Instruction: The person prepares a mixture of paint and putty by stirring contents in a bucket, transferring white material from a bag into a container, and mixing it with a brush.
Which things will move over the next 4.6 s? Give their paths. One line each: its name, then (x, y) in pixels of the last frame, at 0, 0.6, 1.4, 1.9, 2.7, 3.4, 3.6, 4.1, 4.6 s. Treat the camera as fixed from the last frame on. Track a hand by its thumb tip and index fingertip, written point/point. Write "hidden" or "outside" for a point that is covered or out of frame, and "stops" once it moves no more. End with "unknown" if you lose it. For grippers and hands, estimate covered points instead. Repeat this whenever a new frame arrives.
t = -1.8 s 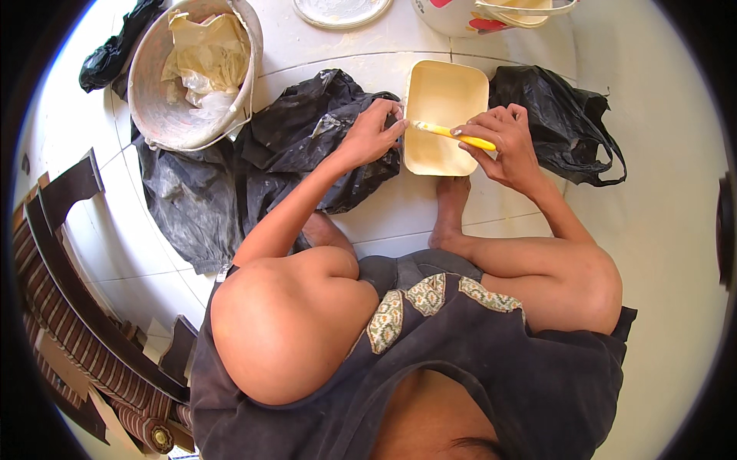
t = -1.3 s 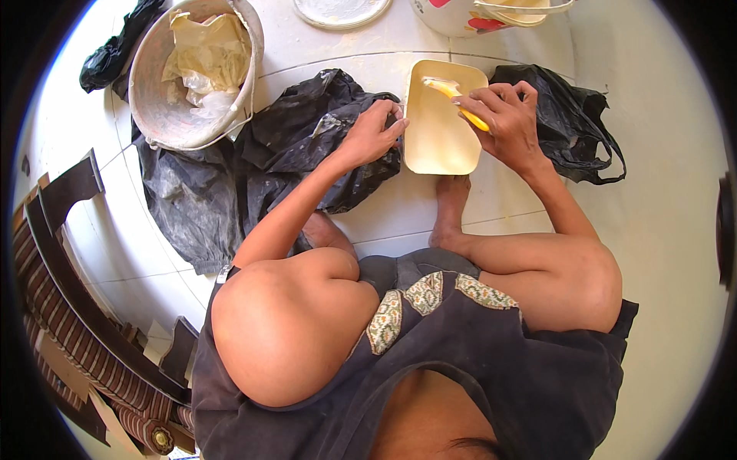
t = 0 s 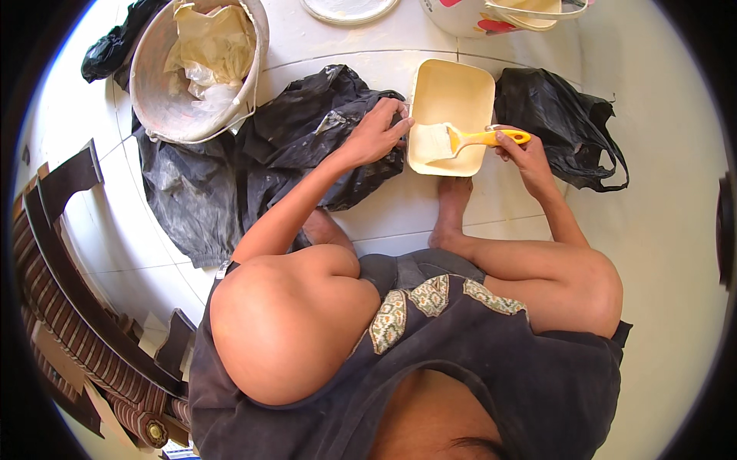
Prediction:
yellow-handled paintbrush: (468, 139) (480, 148) (487, 140) (492, 153) (492, 118) (490, 132) (490, 117) (470, 102) (494, 99)
right hand: (497, 133)/(487, 128) (509, 157)/(503, 145) (512, 134)/(506, 131) (512, 138)/(505, 144) (494, 117)/(498, 109) (487, 128)/(493, 126) (489, 117)/(493, 112) (488, 131)/(472, 113) (508, 129)/(503, 111)

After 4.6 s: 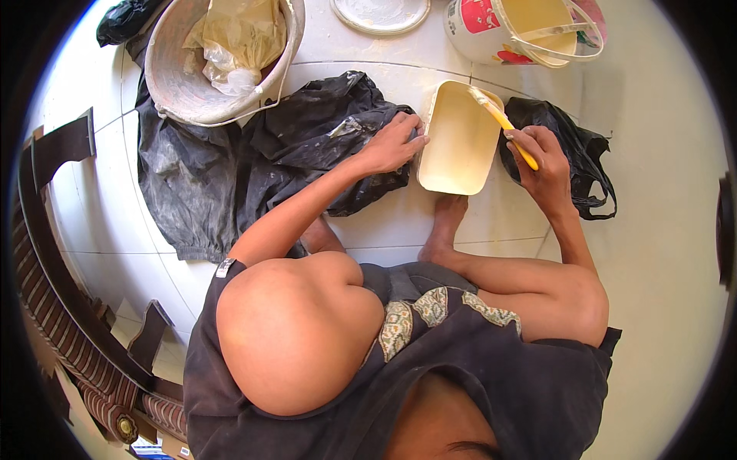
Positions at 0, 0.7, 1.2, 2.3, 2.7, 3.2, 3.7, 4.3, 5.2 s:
yellow-handled paintbrush: (502, 121) (505, 129) (503, 145) (445, 159) (443, 164) (450, 178) (455, 182) (451, 179) (449, 174)
wooden stirring stick: (553, 30) (553, 30) (553, 30) (553, 30) (555, 29) (545, 25) (612, 63) (571, 68) (607, 92)
left hand: (427, 139)/(419, 132) (429, 138)/(418, 136) (429, 136)/(419, 134) (449, 164)/(448, 153) (442, 170)/(447, 159) (444, 185)/(454, 174) (447, 187)/(456, 179) (444, 184)/(450, 176) (440, 183)/(448, 173)
right hand: (512, 150)/(510, 133) (518, 163)/(511, 148) (535, 183)/(523, 175) (527, 114)/(525, 102) outside (548, 17)/(550, 12) (648, 81)/(641, 79) (617, 107)/(611, 108) (648, 151)/(639, 149)

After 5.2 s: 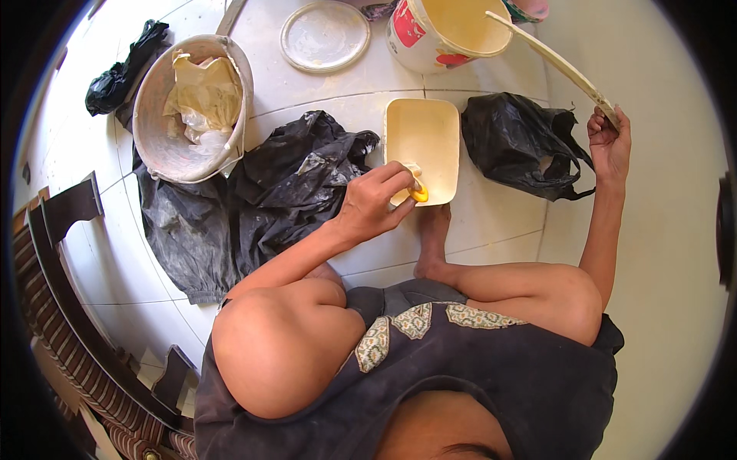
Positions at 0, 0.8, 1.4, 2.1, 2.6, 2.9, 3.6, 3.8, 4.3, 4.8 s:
yellow-handled paintbrush: (416, 187) (417, 187) (413, 186) (413, 186) (406, 178) (407, 169) (405, 169) (408, 170) stops
cream rectangular plastic tub: (423, 151) (423, 151) (423, 151) (421, 150) (428, 122) (429, 114) stops
wooden stirring stick: (556, 61) (552, 56) (540, 52) (545, 56) (561, 55) (560, 56) (494, 114) (480, 117) (474, 103) (459, 113)
left hand: (409, 198)/(412, 186) (410, 198)/(412, 186) (395, 203)/(379, 183) (386, 207)/(384, 194) (385, 183)/(381, 166) (387, 173)/(383, 159) (393, 188)/(388, 167) (406, 203)/(407, 159) (404, 191)/(415, 166) (408, 190)/(419, 166)
right hand: (617, 107)/(608, 109) (613, 103)/(603, 104) (598, 94)/(586, 98) (599, 102)/(588, 101) (614, 113)/(603, 110) (615, 114)/(603, 111) (519, 121)/(520, 113) (497, 138)/(497, 123) (493, 127)/(492, 113) (475, 136)/(474, 121)

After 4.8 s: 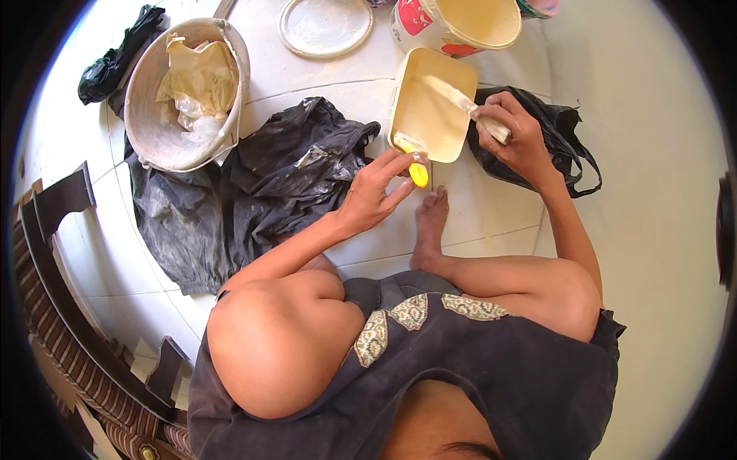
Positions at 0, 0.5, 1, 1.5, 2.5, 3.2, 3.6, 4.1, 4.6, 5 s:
wooden stirring stick: (465, 105) (483, 116) (485, 107) (485, 101) (489, 105) (491, 96) (494, 116) (486, 102) (495, 103) (495, 103)
white paint bucket with red label: (457, 21) (457, 21) (457, 21) (457, 21) (457, 21) (457, 21) (457, 21) (457, 21) (470, 8) (470, 11)
left hand: (409, 182)/(421, 157) (409, 183)/(422, 157) (409, 183)/(421, 158) (411, 184)/(423, 159) (413, 185)/(424, 159) (410, 185)/(422, 161) (409, 183)/(421, 159) (382, 185)/(401, 158) (415, 70)/(396, 67) (399, 3)/(415, 31)
right hand: (480, 130)/(480, 114) (504, 136)/(504, 122) (503, 126)/(502, 112) (504, 120)/(504, 109) (504, 120)/(505, 105) (504, 103)/(508, 96) (509, 105)/(510, 106) (535, 82)/(547, 79) outside outside

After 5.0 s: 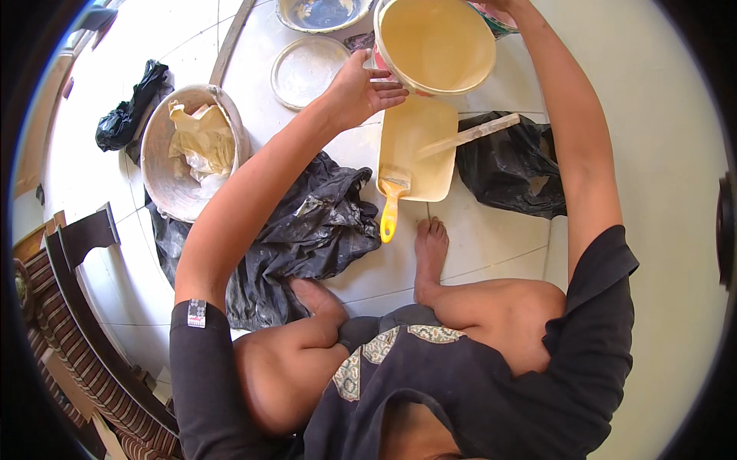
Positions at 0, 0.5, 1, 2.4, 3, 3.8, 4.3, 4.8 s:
white paint bucket with red label: (434, 45) (429, 55) (425, 73) (427, 81) (428, 80) (432, 78) (436, 72) (434, 70)
left hand: (369, 50)/(392, 72) (353, 51)/(381, 58) (360, 66)/(387, 63) (358, 66)/(388, 62) (355, 67)/(389, 63) (359, 63)/(385, 59) (359, 57)/(385, 66) (361, 57)/(386, 65)
right hand: outside (433, 11)/(460, 2) (438, 49)/(458, 38) (441, 75)/(463, 55) (444, 76)/(466, 58) (449, 55)/(474, 42) (444, 21)/(467, 22) (442, 13)/(465, 16)

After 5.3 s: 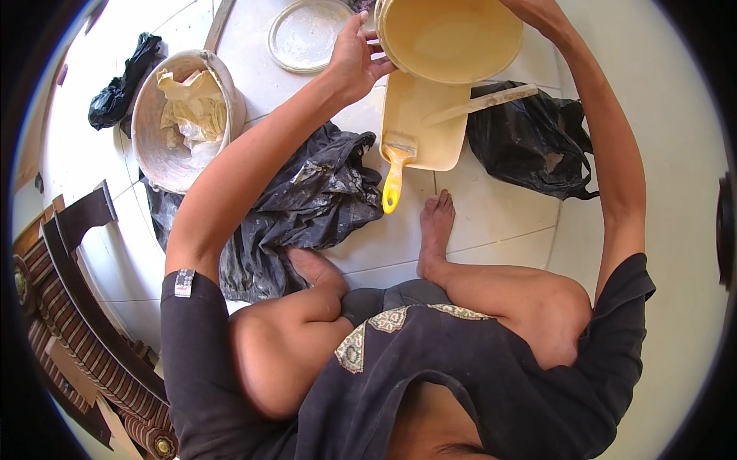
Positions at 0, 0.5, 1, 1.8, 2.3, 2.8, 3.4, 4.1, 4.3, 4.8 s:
yellow-handled paintbrush: (396, 172) (396, 172) (396, 172) (396, 172) (396, 172) (396, 172) (396, 172) (394, 186) (392, 188) (394, 194)
wooden stirring stick: (480, 102) (480, 102) (480, 102) (480, 102) (480, 102) (480, 102) (457, 145) (447, 119) (460, 139) (455, 142)
white paint bucket with red label: (448, 32) (448, 33) (450, 21) (448, 16) (444, 15) (439, 19) stops
left hand: (366, 11)/(395, 30) (362, 11)/(392, 31) (367, 7)/(395, 30) (371, 8)/(397, 32) (359, 4)/(393, 29) (353, 71)/(366, 79) (391, 228)/(385, 200) (386, 193)/(388, 176) (381, 189)/(384, 174) (392, 193)/(386, 181)
right hand: outside outside outside outside outside (537, 30)/(538, 23) (496, 157)/(497, 128) (472, 138)/(463, 119) (481, 152)/(474, 134) (478, 151)/(473, 131)

